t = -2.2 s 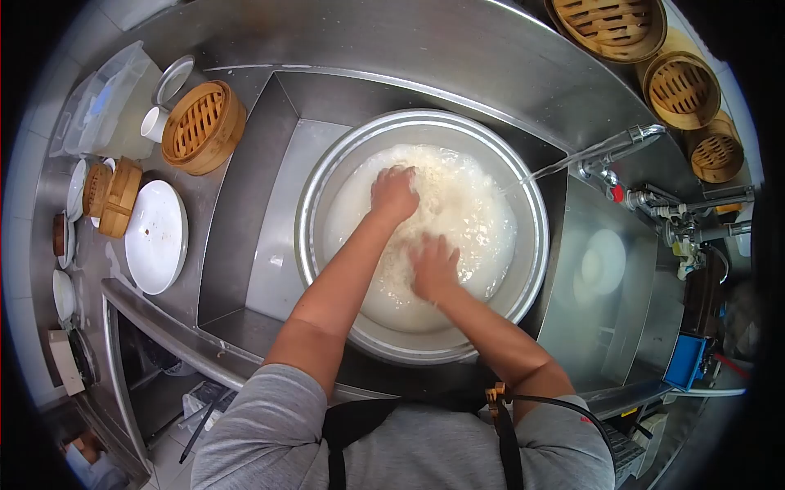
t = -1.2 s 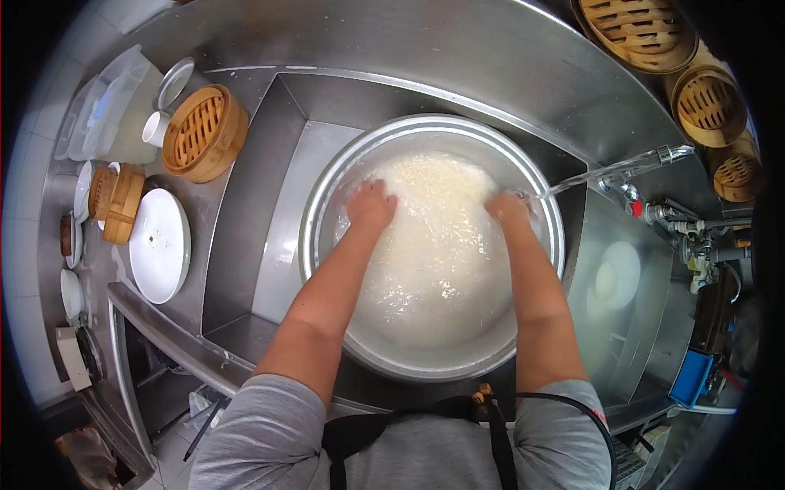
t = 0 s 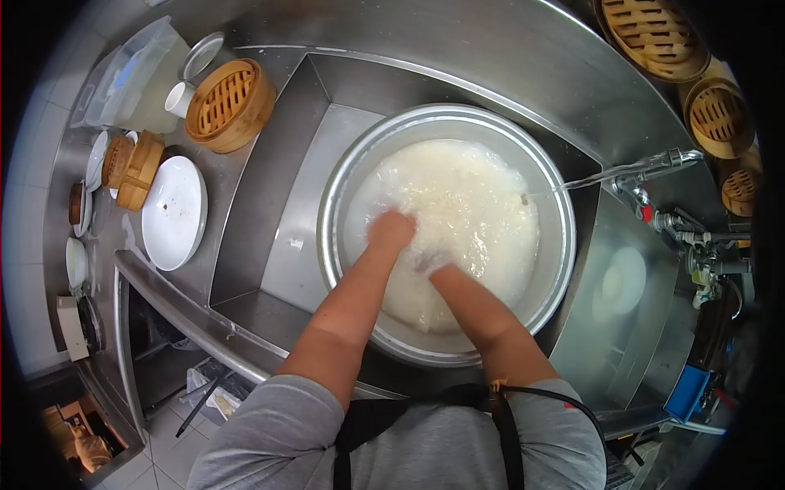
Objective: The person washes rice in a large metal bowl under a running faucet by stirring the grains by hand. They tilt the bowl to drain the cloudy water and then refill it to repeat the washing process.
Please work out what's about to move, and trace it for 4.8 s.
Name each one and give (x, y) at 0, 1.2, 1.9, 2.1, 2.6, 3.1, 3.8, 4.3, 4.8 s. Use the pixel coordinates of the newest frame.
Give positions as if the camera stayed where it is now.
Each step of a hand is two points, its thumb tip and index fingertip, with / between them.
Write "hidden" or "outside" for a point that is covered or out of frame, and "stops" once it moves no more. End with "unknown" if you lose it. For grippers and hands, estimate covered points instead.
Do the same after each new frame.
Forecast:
large metal bowl of rice: (446, 234) (446, 234) (446, 234) (446, 234) (446, 234) (446, 234) (446, 234) (444, 242) (432, 248)
left hand: (414, 219)/(394, 212) (436, 196)/(426, 171) (421, 250)/(414, 245) (408, 227)/(401, 217) (427, 223)/(425, 211) (507, 181)/(507, 182) (535, 200)/(527, 182) (330, 204)/(315, 192) (297, 195)/(300, 189)
right hand: (408, 262)/(411, 254) (451, 247)/(450, 227) (503, 170)/(502, 168) (516, 237)/(519, 229) (542, 170)/(535, 169) (565, 145)/(571, 149) (586, 147)/(572, 154) (558, 203)/(568, 204) (568, 208)/(579, 184)

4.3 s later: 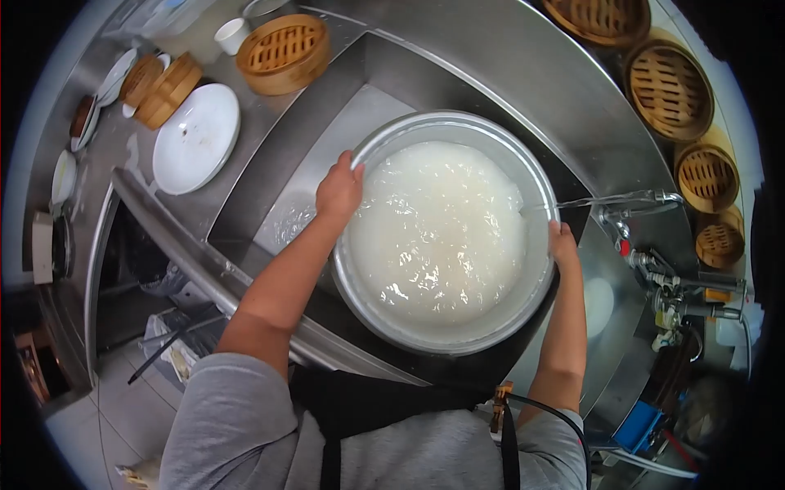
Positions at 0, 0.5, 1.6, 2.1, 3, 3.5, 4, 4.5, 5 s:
large metal bowl of rice: (444, 232) (436, 232) (421, 211) (420, 210) (417, 207) (441, 209) (442, 208) (418, 204) (448, 217)
left hand: (359, 167)/(345, 154) (326, 153)/(327, 150) (301, 148)/(306, 147) (299, 148)/(302, 145) (299, 149)/(304, 148) (300, 149)/(306, 149) (300, 150)/(306, 150) (297, 151)/(305, 152) (334, 145)/(334, 154)
right hand: (552, 219)/(558, 224) (565, 218)/(577, 202) (543, 148)/(554, 124) (539, 141)/(551, 119) (526, 124)/(539, 101) unknown

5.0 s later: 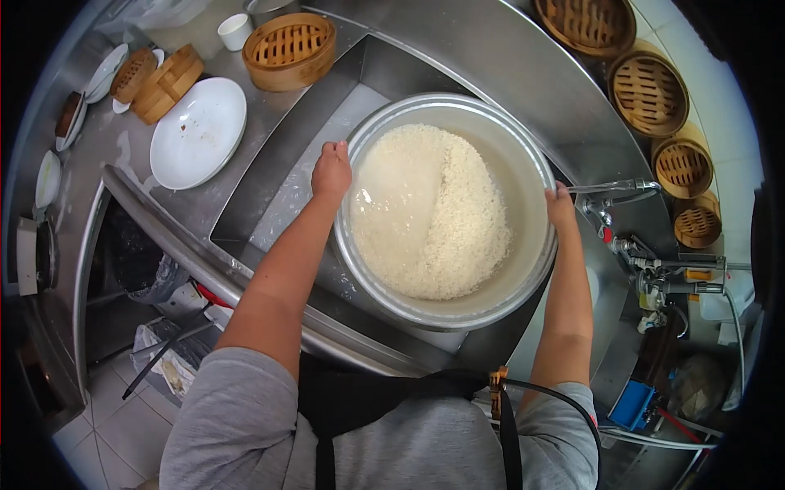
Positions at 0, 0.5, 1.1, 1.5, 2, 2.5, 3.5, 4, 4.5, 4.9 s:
left hand: (341, 142)/(338, 151) (355, 149)/(346, 159) (348, 169)/(339, 168) (348, 167)/(338, 160) (347, 162)/(342, 157) stops
right hand: (547, 188)/(555, 180) (543, 204)/(546, 203) (528, 170)/(529, 173) (387, 167)/(388, 157) (355, 231)/(358, 226) (434, 227)/(436, 211) (522, 169)/(519, 179) (559, 190)/(551, 194) (553, 172)/(551, 177) (401, 139)/(403, 144)

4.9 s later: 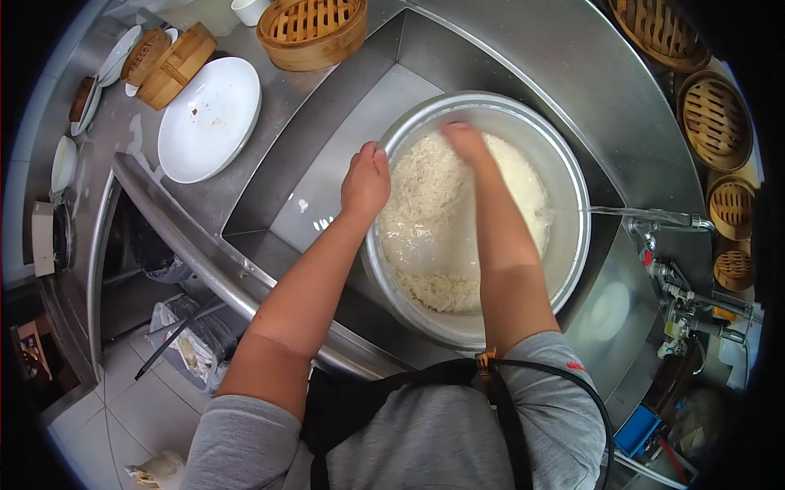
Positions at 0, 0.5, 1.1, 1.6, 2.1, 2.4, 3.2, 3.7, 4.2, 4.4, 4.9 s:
right hand: (441, 128)/(442, 133) (481, 185)/(496, 166) (453, 284)/(439, 265) (500, 250)/(501, 225) (556, 198)/(551, 206) (596, 186)/(586, 186) (438, 306)/(436, 301) (487, 234)/(501, 215) (538, 232)/(535, 227) (537, 220)/(537, 208) (417, 284)/(422, 279)

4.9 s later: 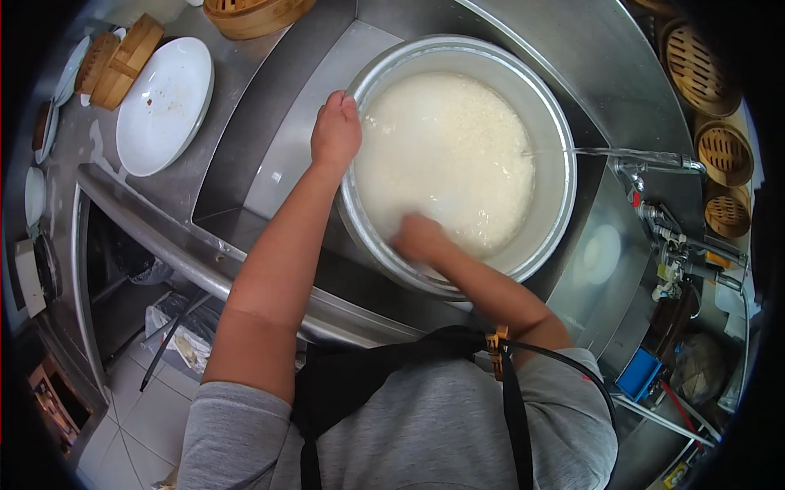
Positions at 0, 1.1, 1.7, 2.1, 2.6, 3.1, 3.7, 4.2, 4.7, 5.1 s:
left hand: (348, 99)/(344, 94) (349, 98)/(346, 95) (348, 98)/(345, 94) (349, 97)/(346, 92) (384, 124)/(386, 91) (452, 198)/(432, 150) (537, 214)/(526, 201) (455, 243)/(446, 188) (468, 242)/(472, 190) (470, 207)/(466, 163)
right hand: (401, 240)/(405, 234) (429, 129)/(442, 110) (475, 242)/(462, 210) (585, 143)/(580, 138) (603, 177)/(599, 161) (549, 294)/(559, 285) (580, 309)/(579, 307) (583, 322)/(601, 313) (580, 370)/(584, 372) (581, 373)/(583, 373)

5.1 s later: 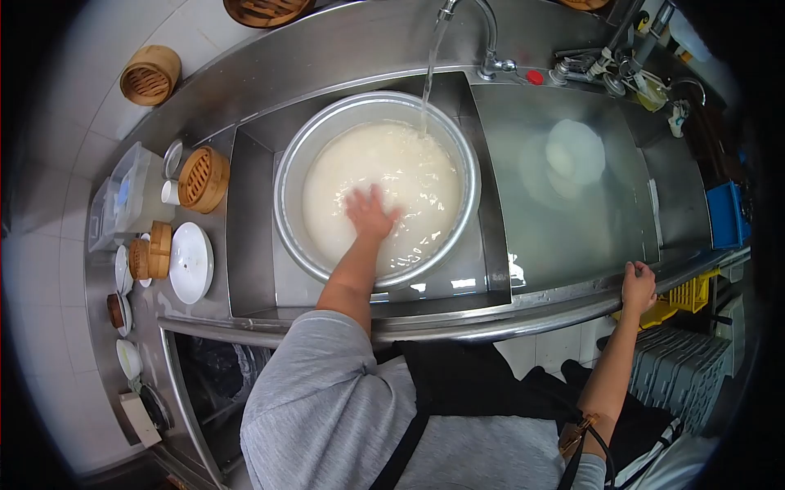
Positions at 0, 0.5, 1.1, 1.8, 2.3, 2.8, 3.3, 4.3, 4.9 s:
left hand: (401, 211)/(372, 186) (434, 216)/(434, 190) (420, 236)/(424, 209) (361, 218)/(346, 198) (414, 173)/(400, 166) (443, 220)/(438, 188) (440, 225)/(434, 199) (369, 153)/(376, 178) (370, 160)/(373, 184)

